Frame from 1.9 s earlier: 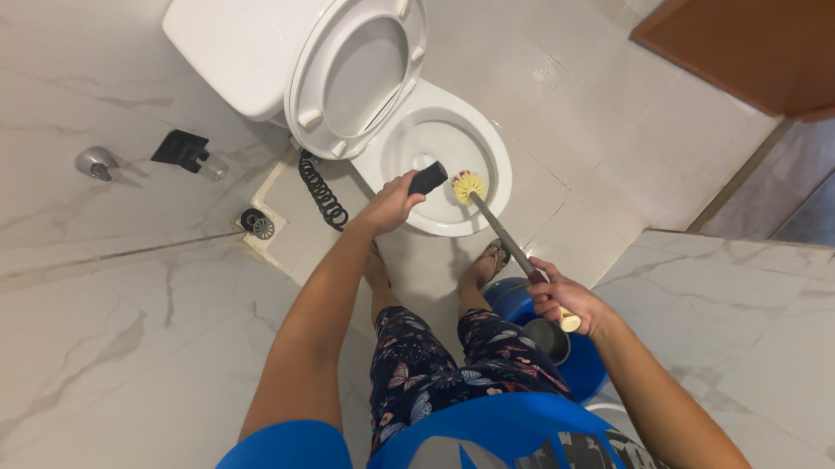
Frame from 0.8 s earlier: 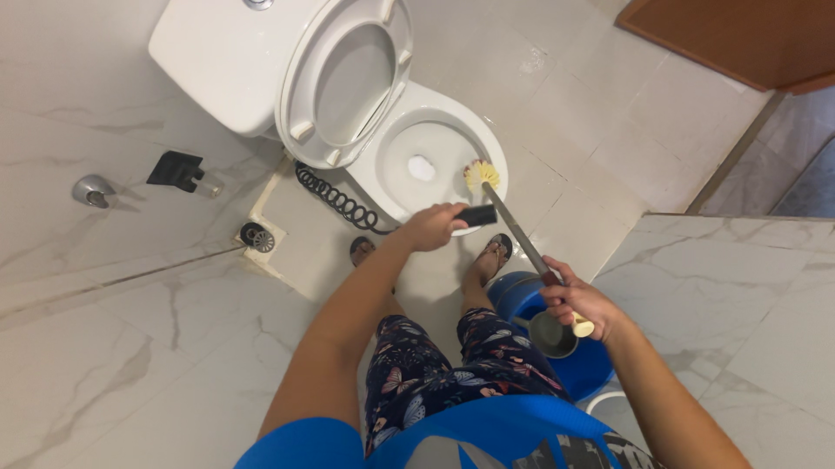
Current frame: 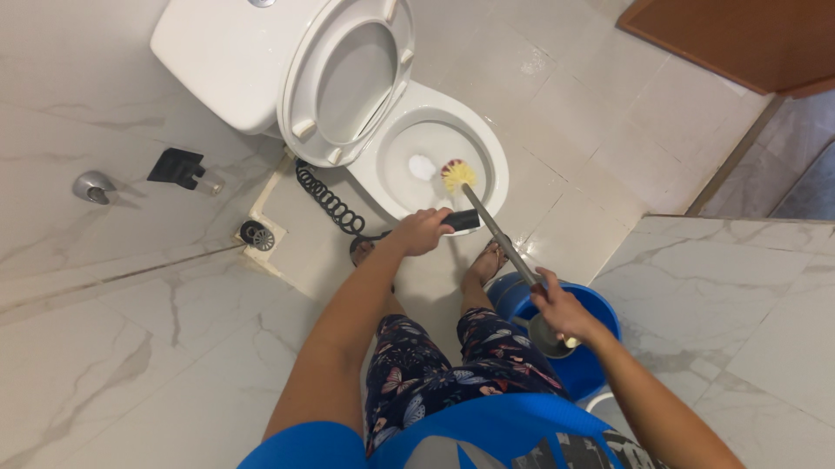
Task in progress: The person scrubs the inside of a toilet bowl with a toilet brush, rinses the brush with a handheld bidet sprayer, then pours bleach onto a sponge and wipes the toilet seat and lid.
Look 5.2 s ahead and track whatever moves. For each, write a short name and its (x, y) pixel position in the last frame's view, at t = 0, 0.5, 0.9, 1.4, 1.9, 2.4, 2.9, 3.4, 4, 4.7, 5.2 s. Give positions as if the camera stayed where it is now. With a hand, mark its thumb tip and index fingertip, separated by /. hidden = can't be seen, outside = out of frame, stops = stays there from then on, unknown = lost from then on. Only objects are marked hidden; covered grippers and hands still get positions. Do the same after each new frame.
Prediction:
toilet brush with yellow bristles: (501, 238) (499, 236) (509, 231) (507, 239) (511, 234) (530, 218) (549, 211) (541, 210) (522, 226) (515, 251) (527, 251)
black bidet sprayer with coiled hose: (450, 223) (446, 214) (436, 207) (440, 205) (440, 211) (453, 240) (488, 250) (451, 260) (382, 227) (440, 177) (479, 212)
left hand: (450, 230)/(448, 213) (448, 221)/(446, 206) (439, 215)/(434, 201) (443, 212)/(438, 197) (442, 218)/(436, 204) (457, 244)/(452, 233) (490, 255)/(490, 239) (454, 264)/(451, 252) (385, 233)/(378, 220) (443, 184)/(436, 165) (480, 218)/(479, 197)
right hand: (533, 297)/(537, 271) (561, 301)/(545, 269) (578, 304)/(556, 270) (580, 309)/(558, 276) (574, 313)/(563, 276) (577, 309)/(578, 269) (590, 311)/(596, 274) (583, 310)/(588, 272) (568, 318)/(570, 279) (565, 331)/(562, 292) (568, 331)/(569, 292)

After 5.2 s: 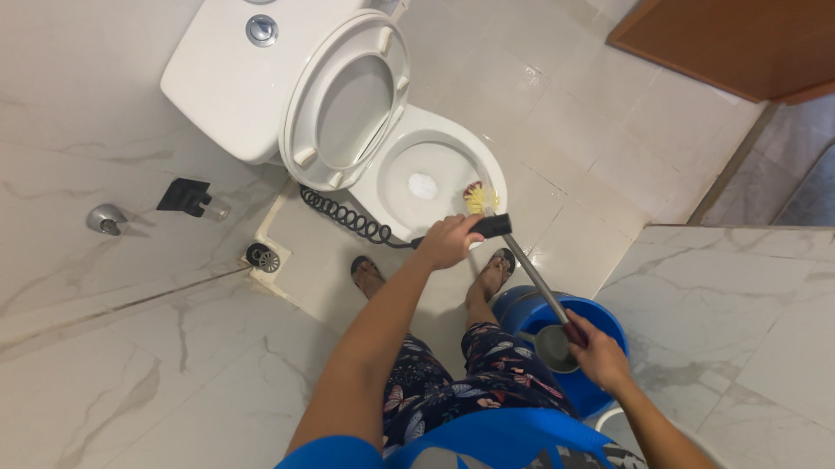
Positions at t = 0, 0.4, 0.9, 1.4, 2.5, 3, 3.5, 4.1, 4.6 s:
toilet brush with yellow bristles: (527, 267) (528, 276) (520, 272) (509, 265) (514, 283) (448, 245) (462, 204) (393, 202) (317, 205)
black bidet sprayer with coiled hose: (479, 229) (491, 239) (443, 201) (396, 242) (434, 257) (383, 254) (257, 195) (164, 194) (160, 190)
left hand: (480, 235)/(479, 214) (493, 246)/(494, 227) (447, 211)/(439, 192) (402, 249)/(395, 235) (440, 264)/(435, 251) (391, 261)/(376, 230) (277, 199)/(249, 185) (186, 184)/(173, 188) (186, 181)/(171, 181)
right hand: (569, 347)/(570, 308) (567, 350)/(568, 313) (562, 350)/(562, 311) (554, 343)/(556, 308) (551, 344)/(546, 315) (474, 282)/(474, 257) (478, 240)/(485, 223) (452, 247)/(447, 222) (347, 244)/(356, 220)

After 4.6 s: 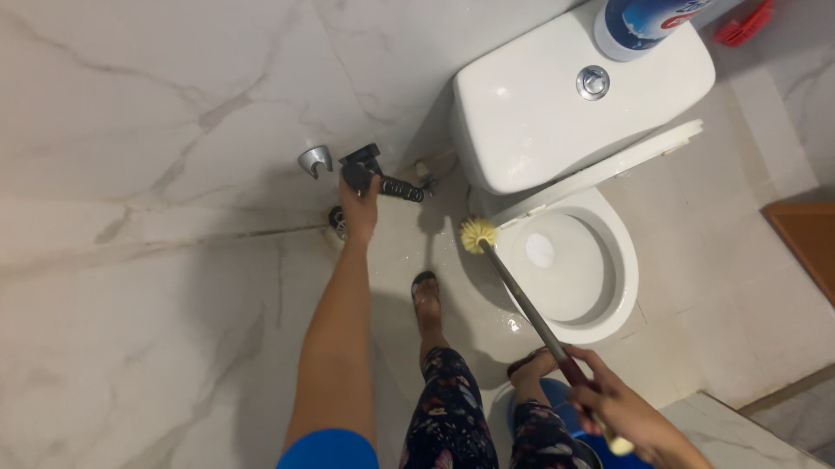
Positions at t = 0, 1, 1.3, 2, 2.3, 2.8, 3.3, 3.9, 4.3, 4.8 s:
toilet brush with yellow bristles: (532, 315) (473, 284) (439, 258) (449, 258) (440, 258) (449, 259) (532, 325) (666, 327) (673, 321) (660, 315)
black bidet sprayer with coiled hose: (357, 179) (368, 170) (374, 178) (349, 186) (355, 186) (372, 189) (366, 162) stops
left hand: (378, 178)/(361, 167) (384, 168)/(362, 159) (388, 172)/(368, 166) (367, 180)/(348, 173) (372, 179)/(352, 172) (386, 183)/(370, 174) (465, 154)/(462, 129) (556, 74)/(561, 65) (542, 77)/(563, 56) (503, 290)/(504, 271)
right hand: (569, 393)/(565, 355) (502, 333)/(495, 313) (460, 281)/(462, 278) (473, 276)/(478, 276) (468, 273)/(472, 275) (472, 279)/(476, 281) (578, 374)/(565, 362) (704, 368)/(702, 362) (696, 350)/(698, 346) (702, 367)/(681, 335)

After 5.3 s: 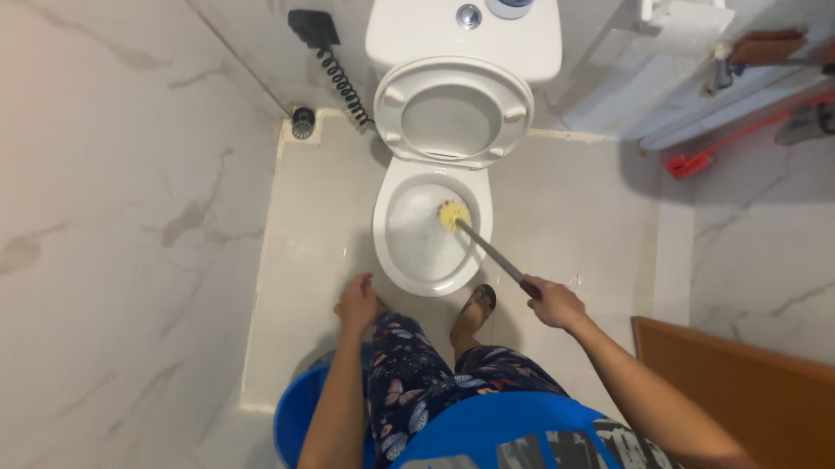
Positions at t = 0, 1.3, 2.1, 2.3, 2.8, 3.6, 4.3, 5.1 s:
toilet brush with yellow bristles: (497, 257) (485, 293) (501, 278) (509, 275) (464, 244) (387, 73) (399, 98) (378, 56)
left hand: (369, 284)/(370, 274) (355, 318)/(357, 310) (404, 266)/(409, 256) (432, 246)/(436, 235) (398, 227)/(401, 215) (338, 159)/(343, 149) (328, 186)/(337, 183) (354, 164)/(361, 155)
right hand: (528, 304)/(523, 278) (523, 336)/(517, 322) (543, 327)/(541, 308) (554, 319)/(551, 302) (528, 267)/(514, 250) (390, 80)/(395, 71) (408, 78)/(409, 67) (377, 57)/(385, 10)

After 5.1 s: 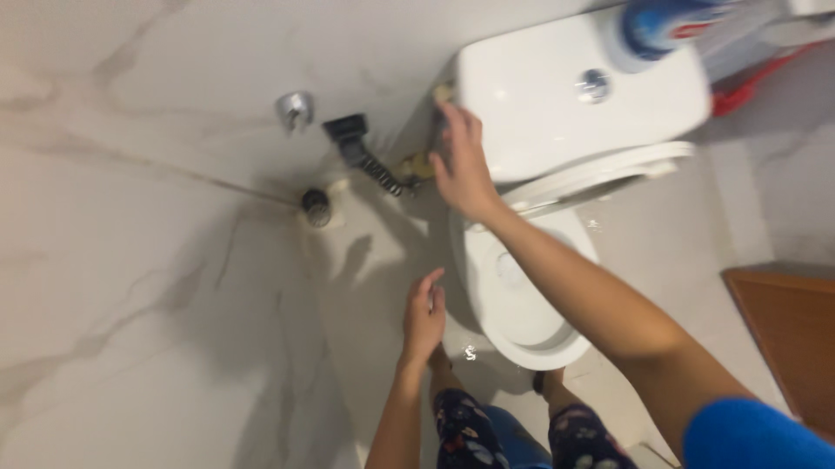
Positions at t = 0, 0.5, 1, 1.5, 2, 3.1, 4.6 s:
white bleach bottle with blue label: (668, 23) (668, 23) (668, 23) (668, 23) (668, 23) (594, 443) outside
worn orange and white sponge: outside outside outside (800, 32) (829, 121) (648, 321) outside
left hand: (440, 288)/(441, 270) (574, 202)/(575, 178) (764, 186)/(761, 164) (742, 193)/(738, 176) (702, 82)/(648, 86) (608, 463)/outside outside/(613, 455)
right hand: (442, 158)/(451, 104) (769, 157)/(819, 120) (832, 91)/outside (795, 34)/(783, 41) (826, 119)/(794, 119) (666, 306)/(633, 268) outside

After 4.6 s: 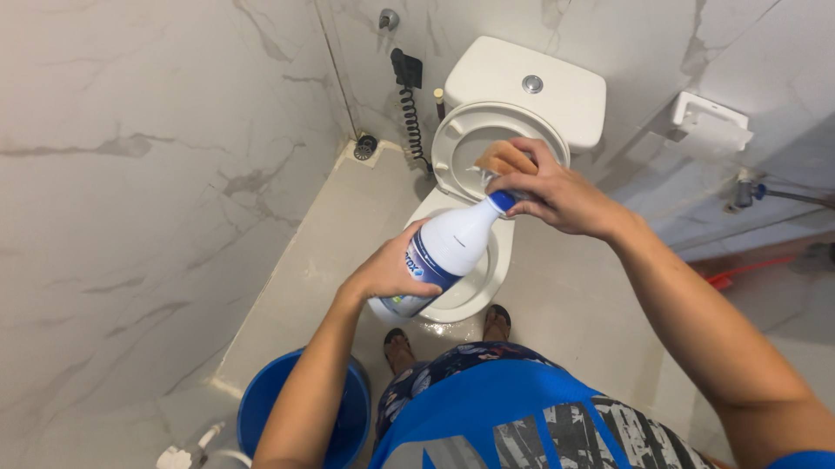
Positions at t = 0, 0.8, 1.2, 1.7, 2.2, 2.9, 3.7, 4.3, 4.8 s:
white bleach bottle with blue label: (440, 258) (437, 247) (432, 237) (462, 224) (472, 242) (472, 126) (491, 66) (499, 77) (496, 73)
blue bottle cap: (502, 199) (497, 193) (542, 149) (576, 122) (569, 104) (652, 89) stops
worn orange and white sponge: (506, 159) (507, 162) (560, 126) (584, 114) (563, 98) (533, 173) (535, 168) (541, 168) (550, 156)
left hand: (437, 292)/(433, 218) (432, 286)/(430, 212) (434, 277)/(419, 208) (473, 262)/(433, 209) (490, 273)/(437, 234) (458, 144)/(495, 101) (495, 87)/(533, 66) (504, 94)/(545, 74) (496, 88)/(536, 64)
right hand: (506, 219)/(490, 191) (499, 216)/(492, 189) (539, 171)/(545, 144) (557, 147)/(567, 128) (546, 127)/(547, 106) (552, 151)/(523, 156) (553, 145)/(519, 152) (559, 140)/(521, 146) (575, 133)/(536, 136)

